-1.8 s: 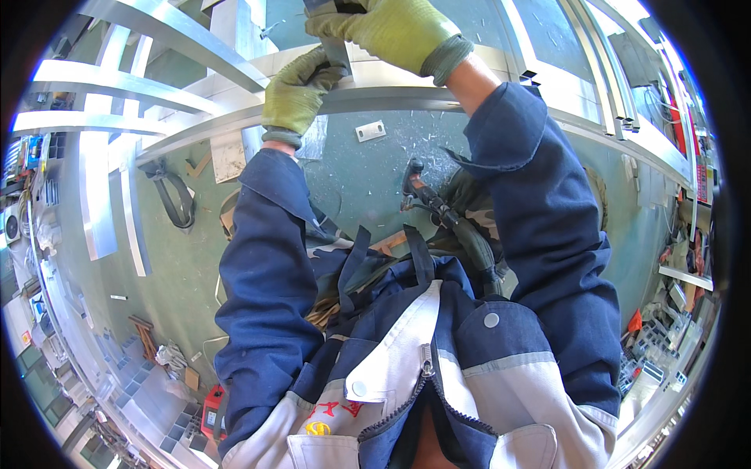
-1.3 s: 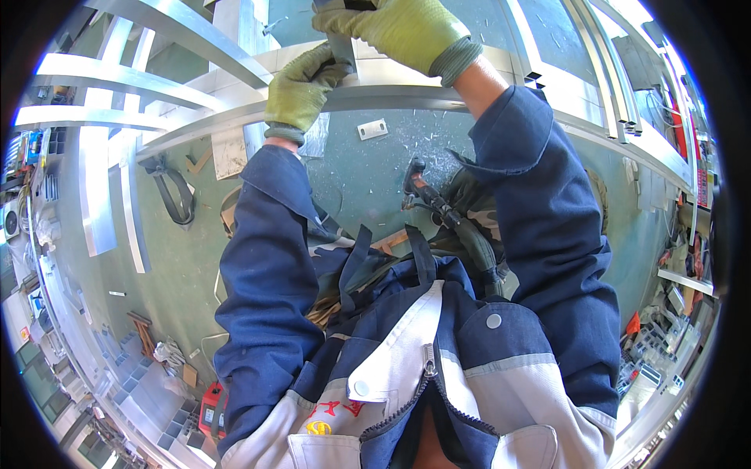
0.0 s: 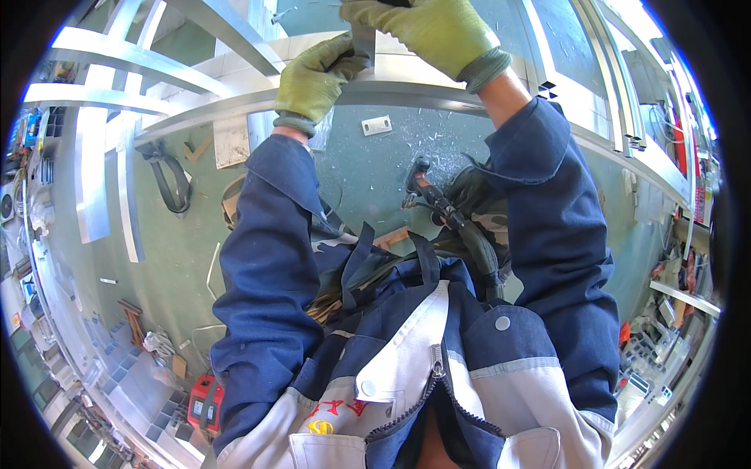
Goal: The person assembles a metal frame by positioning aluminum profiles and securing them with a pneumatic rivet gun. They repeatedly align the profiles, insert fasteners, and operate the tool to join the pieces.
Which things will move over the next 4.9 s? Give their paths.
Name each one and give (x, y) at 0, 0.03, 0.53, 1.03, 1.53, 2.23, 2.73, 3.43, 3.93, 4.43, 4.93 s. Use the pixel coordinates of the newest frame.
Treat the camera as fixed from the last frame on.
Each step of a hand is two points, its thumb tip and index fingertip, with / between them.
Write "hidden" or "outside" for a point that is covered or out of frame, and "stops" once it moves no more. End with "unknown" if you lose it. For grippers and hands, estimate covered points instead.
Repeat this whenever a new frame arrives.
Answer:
black handheld welding gun: (425, 188) (425, 188) (425, 188) (425, 188) (417, 181) (408, 199) (435, 171) (523, 125) (503, 104) (499, 103) (491, 101)
square aluminum tube: (363, 26) (361, 26) (360, 26) (346, 8) (347, 2) outside outside outside outside stops
right hand: (354, 5)/outside (355, 5)/outside (356, 4)/outside (414, 45)/(412, 22) (419, 188)/(425, 183) (401, 209)/(407, 213) (430, 190)/(423, 188) (525, 144)/(489, 144) (493, 118)/(465, 119) (488, 118)/(461, 117) (478, 117)/(455, 119)

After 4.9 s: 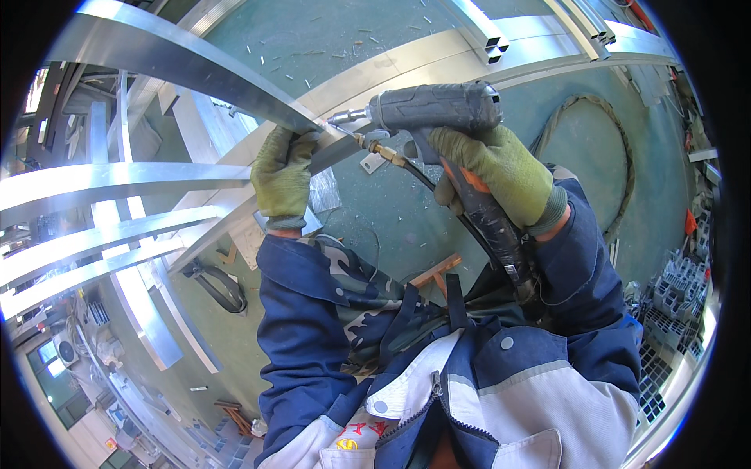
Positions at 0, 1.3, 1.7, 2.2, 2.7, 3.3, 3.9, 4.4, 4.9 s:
black handheld welding gun: (437, 113) (422, 120) (410, 133) (404, 143) (412, 146) (416, 157) (429, 163) (468, 130) (459, 135)
square aluminum tube: (170, 55) (192, 53) (219, 47) (241, 45) (243, 47) (249, 48) (248, 50) (240, 55) (252, 65)
left hand: (307, 140)/(300, 120) (310, 137)/(304, 120) (311, 134)/(304, 118) (309, 133)/(298, 112) (308, 130)/(300, 113) (311, 133)/(300, 117) (314, 130)/(301, 111) (265, 118)/(241, 85) outside
right hand: (435, 134)/(422, 140) (423, 142)/(412, 142) (409, 150)/(400, 145) (408, 155)/(397, 145) (414, 164)/(403, 151) (417, 174)/(409, 159) (437, 173)/(422, 168) (488, 143)/(465, 141) (505, 163)/(467, 147)

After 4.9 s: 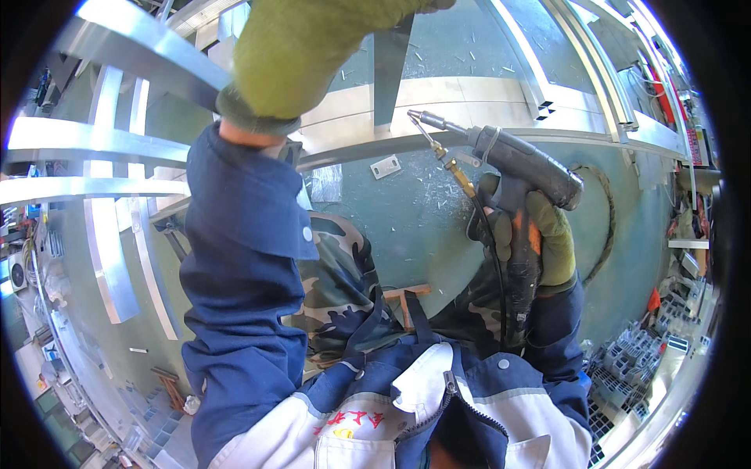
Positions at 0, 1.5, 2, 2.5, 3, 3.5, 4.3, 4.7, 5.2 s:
black handheld welding gun: (522, 169) (356, 213) (351, 211) (349, 212) (350, 218) (354, 223) (458, 216) (440, 215) (445, 207)
square aluminum tube: (394, 35) (400, 70) (406, 70) (398, 71) (395, 72) (395, 66) (406, 28) outside outside
square aluminum tube: (516, 35) (516, 35) (516, 35) (516, 35) (516, 35) (516, 35) (516, 35) (516, 35) (500, 14)
left hand: outside outside/(496, 4) outside/(503, 2) outside/(497, 2) outside/(488, 4) outside/(475, 1) outside (467, 141)/(458, 118) (520, 59)/(491, 61)
right hand: (543, 201)/(510, 180) (370, 256)/(393, 185) (374, 253)/(387, 187) (367, 268)/(389, 184) (366, 272)/(389, 187) (366, 280)/(391, 196) (453, 245)/(474, 205) (439, 229)/(447, 213) (449, 220)/(449, 207)

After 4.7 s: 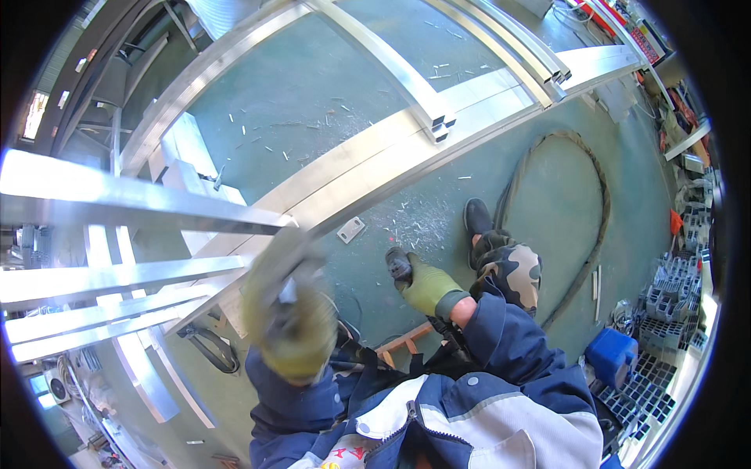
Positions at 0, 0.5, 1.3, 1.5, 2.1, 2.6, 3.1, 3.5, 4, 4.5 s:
black handheld welding gun: (399, 266) (403, 255) (420, 242) (423, 235) (437, 248) (455, 264) (451, 263) (449, 261) (445, 260) (444, 254)
square aluminum tube: (383, 53) (369, 44) (320, 82) (296, 54) (432, 31) (459, 52) (486, 61) (486, 83) (460, 58) (425, 66)
left hand: (303, 254)/(297, 230) (412, 79)/(391, 94) (371, 141)/(345, 129) (365, 139)/(345, 130) (445, 201)/(420, 181) (447, 245)/(426, 227) (443, 253)/(421, 225) (447, 258)/(426, 225) (439, 229)/(412, 195) (417, 250)/(390, 220)
right hand: (400, 280)/(408, 260) (408, 268)/(409, 252) (422, 255)/(425, 249) (425, 250)/(426, 243) (427, 252)/(432, 251) (430, 255)/(433, 255) unknown

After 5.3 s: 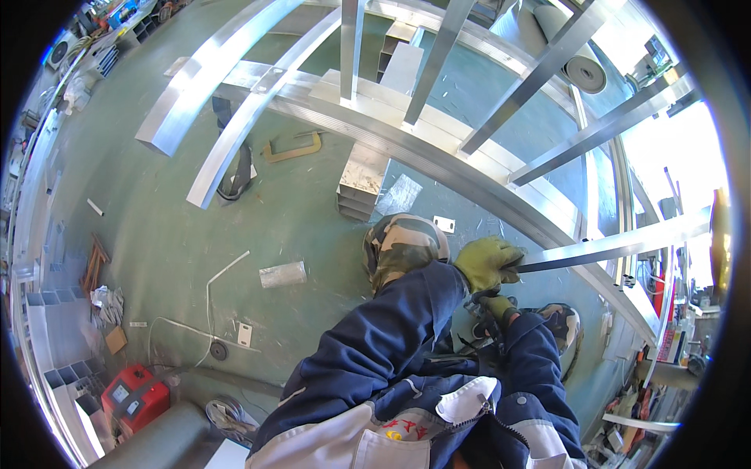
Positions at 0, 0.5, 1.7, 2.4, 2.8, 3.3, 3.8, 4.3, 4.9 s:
black handheld welding gun: (480, 307) (479, 312) hidden (472, 312) (469, 310) (464, 311) (471, 316) (466, 311) (476, 308)
square aluminum tube: (628, 243) (644, 236) (663, 228) (642, 235) (640, 233) (638, 233) (646, 245) (637, 238) (646, 244)
left hand: (512, 279)/(522, 255) (516, 284)/(518, 265) (510, 280)/(509, 267) (504, 281)/(508, 265) (505, 280)/(508, 264) (500, 282)/(503, 266) (507, 285)/(509, 269) (503, 284)/(507, 266) (509, 287)/(515, 268)
right hand: (479, 298)/(476, 300) (473, 297)/(474, 300) (468, 295)/(468, 296) (462, 296)/(463, 299) (465, 299)/(466, 300) (456, 295)/(460, 301) (464, 296)/(465, 301) (459, 300)/(463, 303) (467, 310)/(472, 315)

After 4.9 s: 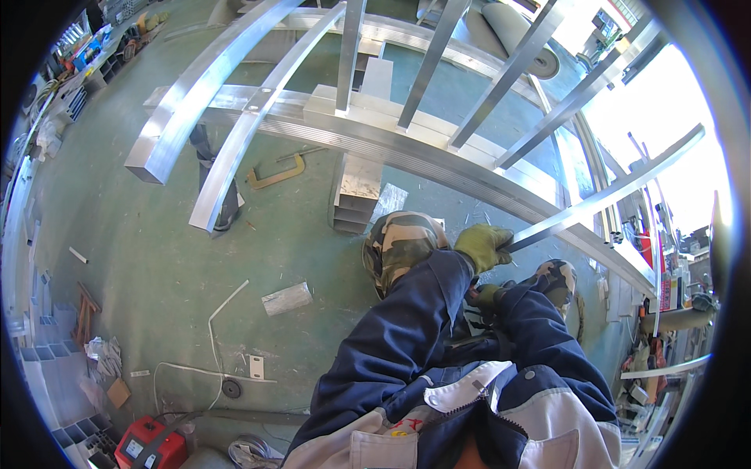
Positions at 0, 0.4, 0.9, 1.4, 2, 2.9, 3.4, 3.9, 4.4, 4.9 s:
black handheld welding gun: (473, 297) (467, 296) (464, 294) (467, 294) (464, 294) (467, 284) (469, 286) (462, 275) stops
square aluminum tube: (618, 190) (613, 191) (612, 190) (616, 193) (615, 192) (626, 160) (631, 159) (598, 125) (542, 95) (536, 117)
left hand: (507, 261)/(507, 243) (502, 260)/(501, 244) (499, 259)/(499, 244) (501, 259)/(501, 245) (500, 259)/(499, 244) (503, 251)/(501, 230) (511, 250)/(508, 235) (559, 201)/(555, 187) (542, 172)/(537, 155) (538, 175)/(532, 163)
right hand: (465, 300)/(470, 305) (460, 299)/(468, 305) (460, 305)/(467, 301) (464, 310)/(469, 304) (462, 311)/(467, 304) (472, 255)/(472, 259) (475, 251)/(473, 257) (458, 282)/(454, 290) stops

